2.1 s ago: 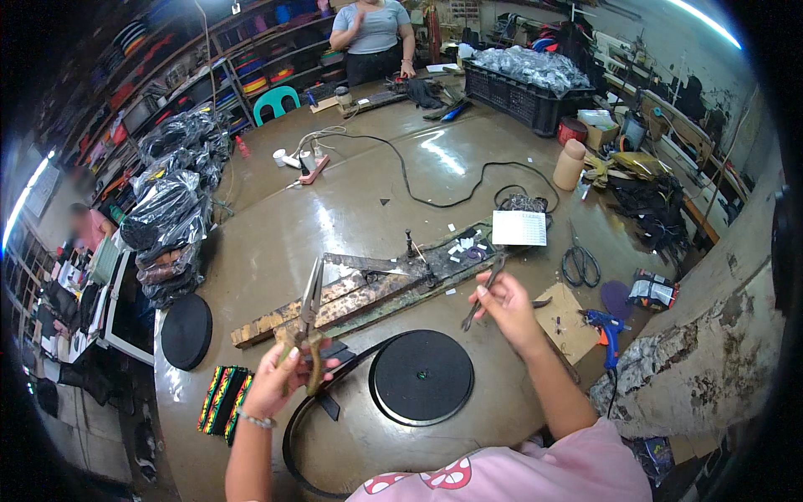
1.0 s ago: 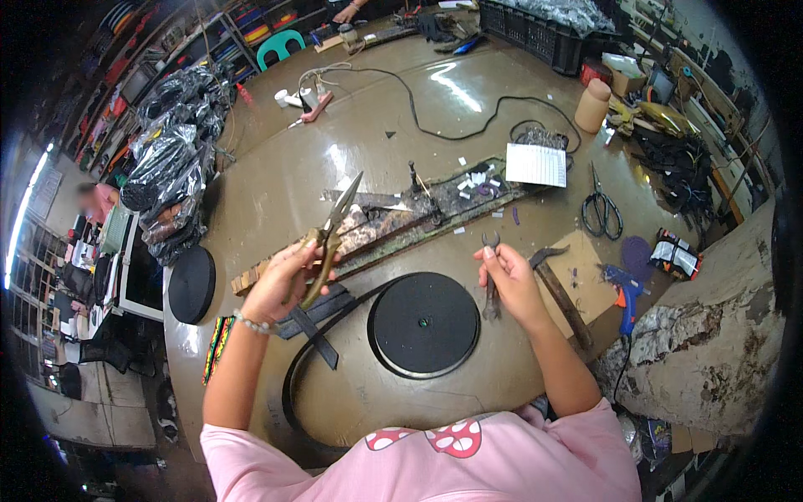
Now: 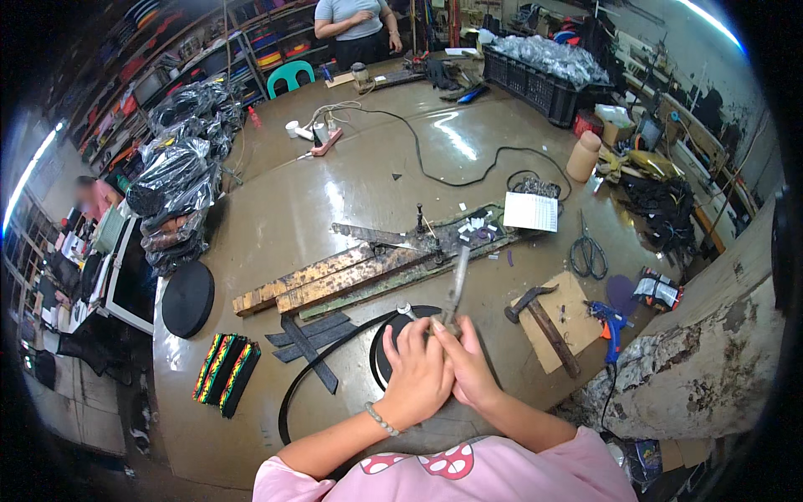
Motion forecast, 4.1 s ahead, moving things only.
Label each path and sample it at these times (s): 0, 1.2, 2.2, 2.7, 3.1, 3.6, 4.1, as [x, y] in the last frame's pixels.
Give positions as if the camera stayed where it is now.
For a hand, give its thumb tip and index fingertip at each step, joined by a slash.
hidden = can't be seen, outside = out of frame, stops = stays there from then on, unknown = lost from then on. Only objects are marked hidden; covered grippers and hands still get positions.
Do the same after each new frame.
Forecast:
long-nose pliers with olive-green handles: [448, 316] [500, 255] [458, 245] stops
steel open-end wrench: [415, 321] [402, 332] [424, 324] [425, 311] [426, 300] stops
left hand: [451, 360]/[438, 332] outside [432, 335]/[413, 347] [400, 324]/[392, 330] [424, 318]/[411, 307] [420, 316]/[410, 311] [412, 314]/[406, 310]
right hand: [439, 325]/[437, 320] [493, 269]/[500, 278] [450, 258]/[460, 266] [455, 250]/[457, 259] [461, 253]/[464, 263] [458, 261]/[467, 269] [457, 256]/[460, 264]

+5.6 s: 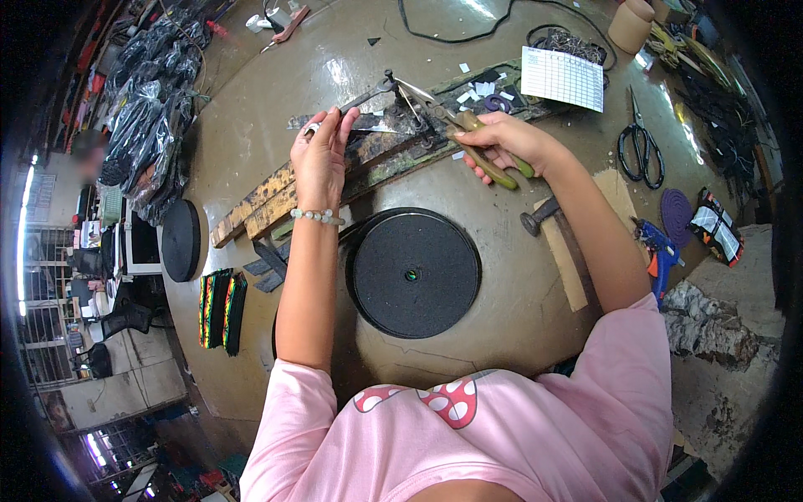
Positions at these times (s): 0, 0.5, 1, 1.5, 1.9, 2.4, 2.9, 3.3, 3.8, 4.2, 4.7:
long-nose pliers with olive-green handles: [459, 122] [459, 121] [459, 123] [459, 123] [467, 119] [468, 121] [465, 124] [463, 124] [480, 110] [464, 91] [448, 85]
steel open-end wrench: [349, 105] [346, 97] [350, 111] [359, 109] [352, 87] [374, 58] [370, 63] [365, 60] [339, 61] [330, 83] [335, 82]
left hand: [332, 112]/[324, 112] [331, 98]/[319, 94] [333, 114]/[317, 116] [344, 115]/[329, 118] [337, 83]/[331, 74] [370, 44]/[369, 29] [363, 50]/[363, 35] [356, 41]/[360, 31] [317, 55]/[316, 51] [309, 82]/[304, 79] [318, 80]/[314, 76]
right hand: [457, 136]/[463, 145] [456, 136]/[464, 145] [457, 136]/[463, 145] [457, 136]/[463, 143] [458, 131]/[465, 144] [467, 140]/[479, 155] [465, 144]/[484, 151] [460, 135]/[470, 154] [491, 128]/[502, 130] [471, 111]/[502, 112] [463, 102]/[497, 105]

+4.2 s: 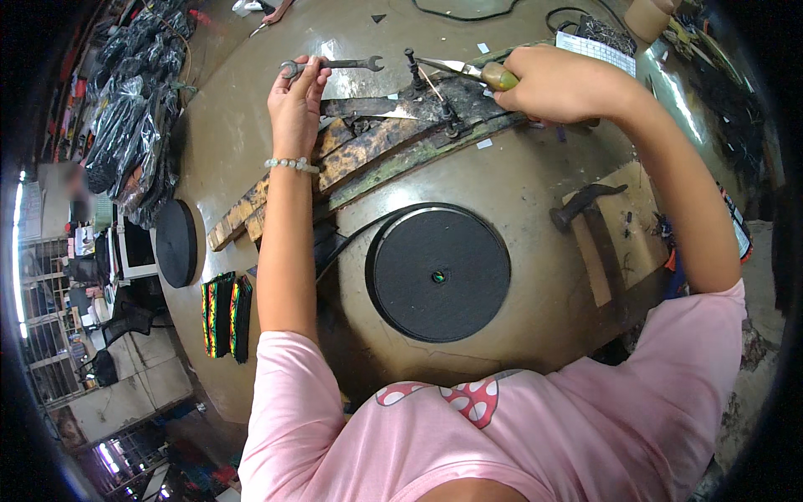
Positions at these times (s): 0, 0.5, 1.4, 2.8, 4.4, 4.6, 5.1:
long-nose pliers with olive-green handles: [492, 75] [481, 69] [512, 32] [486, 93] [494, 103] [474, 125] [478, 113]
steel open-end wrench: [334, 64] [339, 62] [346, 65] [351, 69] [342, 74] stops
left hand: [309, 63]/[303, 60] [320, 60]/[314, 57] [332, 59]/[324, 54] [338, 61]/[331, 56] [323, 68]/[317, 63] stops
right hand: [502, 98]/[532, 99] [500, 89]/[535, 95] [513, 51]/[537, 73] [484, 95]/[509, 111] [485, 127]/[499, 131] [480, 144]/[491, 143] [475, 136]/[482, 148]

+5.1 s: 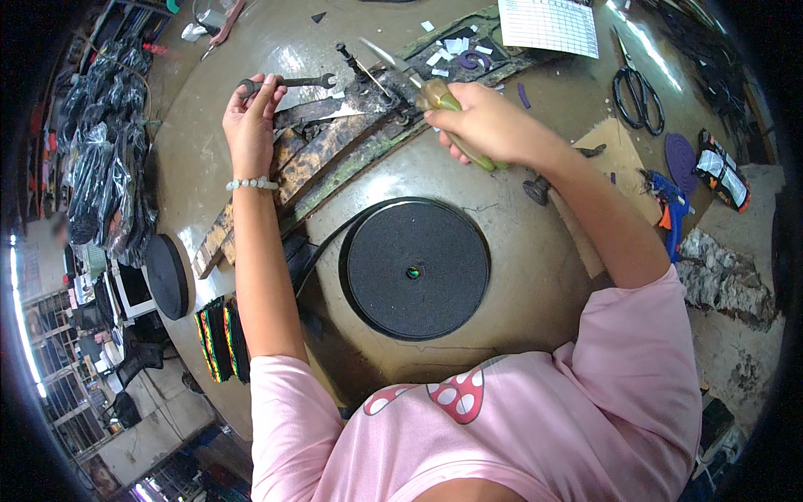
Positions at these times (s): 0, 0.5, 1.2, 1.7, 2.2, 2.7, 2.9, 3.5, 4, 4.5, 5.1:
long-nose pliers with olive-green handles: [429, 94] [431, 92] [420, 105] [416, 104] [423, 96] [423, 106] [425, 103] stops
steel open-end wrench: [289, 83] [288, 83] [287, 83] [287, 83] [287, 82] [286, 83] [285, 82] [267, 81] [281, 89] [281, 88] [283, 81]
left hand: [267, 81]/[261, 77] [266, 80]/[261, 77] [266, 80]/[260, 76] [267, 80]/[260, 77] [267, 81]/[260, 77] [266, 82]/[260, 77] [264, 82]/[258, 78] [236, 94]/[237, 88] [252, 101]/[253, 96] [253, 100]/[254, 96] [256, 93]/[256, 88]
right hand: [429, 119]/[440, 130] [429, 114]/[443, 121] [429, 118]/[444, 113] [422, 127]/[442, 118] [422, 115]/[433, 134] [417, 133]/[436, 141] [420, 126]/[435, 138] [427, 103]/[429, 129] [435, 117]/[451, 133] [429, 127]/[442, 138] [427, 114]/[437, 132]

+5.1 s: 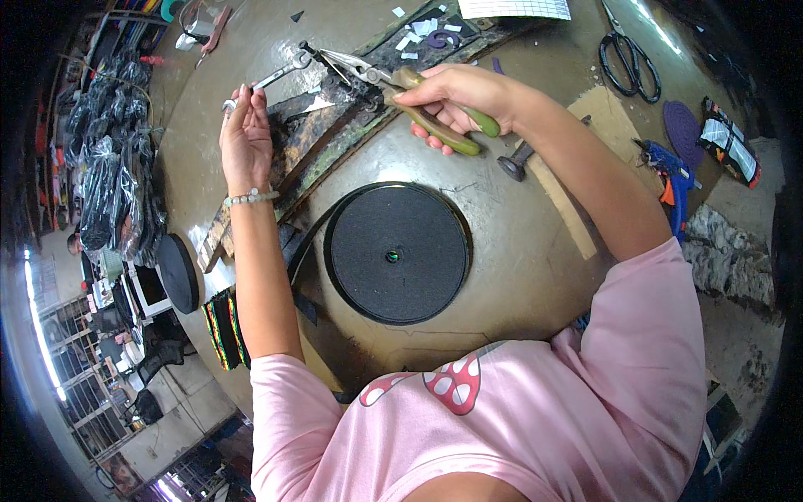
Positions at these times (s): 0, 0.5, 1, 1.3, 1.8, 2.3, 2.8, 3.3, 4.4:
long-nose pliers with olive-green handles: [397, 87] [397, 86] [396, 85] [397, 85] [397, 85] [396, 85] [395, 87] [421, 105] [458, 104]
steel open-end wrench: [266, 82] [275, 77] [273, 73] [275, 77] [283, 56] [323, 20] [353, 18] hidden hidden
left hand: [241, 96]/[242, 91] [254, 89]/[257, 87] [247, 81]/[251, 80] [252, 88]/[252, 87] [260, 53]/[268, 51] outside/[338, 0] [377, 10]/[364, 6] [424, 65]/[386, 41] [444, 73]/[423, 56]
right hand: [395, 98]/[410, 115] [394, 98]/[411, 114] [393, 101]/[410, 117] [393, 99]/[408, 114] [394, 100]/[410, 117] [393, 101]/[410, 119] [393, 100]/[410, 118] [400, 103]/[418, 121] [430, 74]/[428, 96]

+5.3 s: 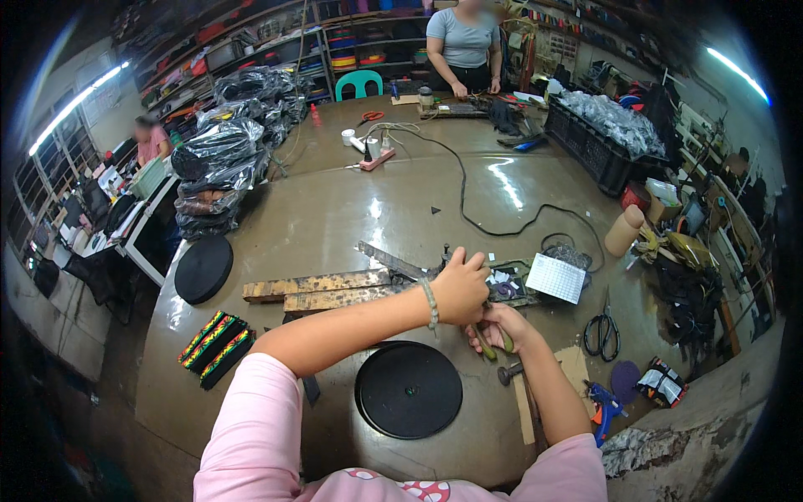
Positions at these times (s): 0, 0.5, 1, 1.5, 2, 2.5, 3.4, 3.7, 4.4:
long-nose pliers with olive-green handles: [486, 334] [480, 323] [473, 305] stops
steel open-end wrench: hidden hidden [464, 194] [357, 232] [391, 245] [397, 250] [410, 265] [405, 260] [398, 248]
left hand: [474, 310]/[469, 295] [488, 301]/[494, 286] [449, 184]/[447, 174] [334, 180]/[366, 186] [356, 232]/[368, 229] [362, 244]/[374, 244] [372, 269]/[380, 269] [370, 255]/[375, 257] [372, 235]/[377, 234]

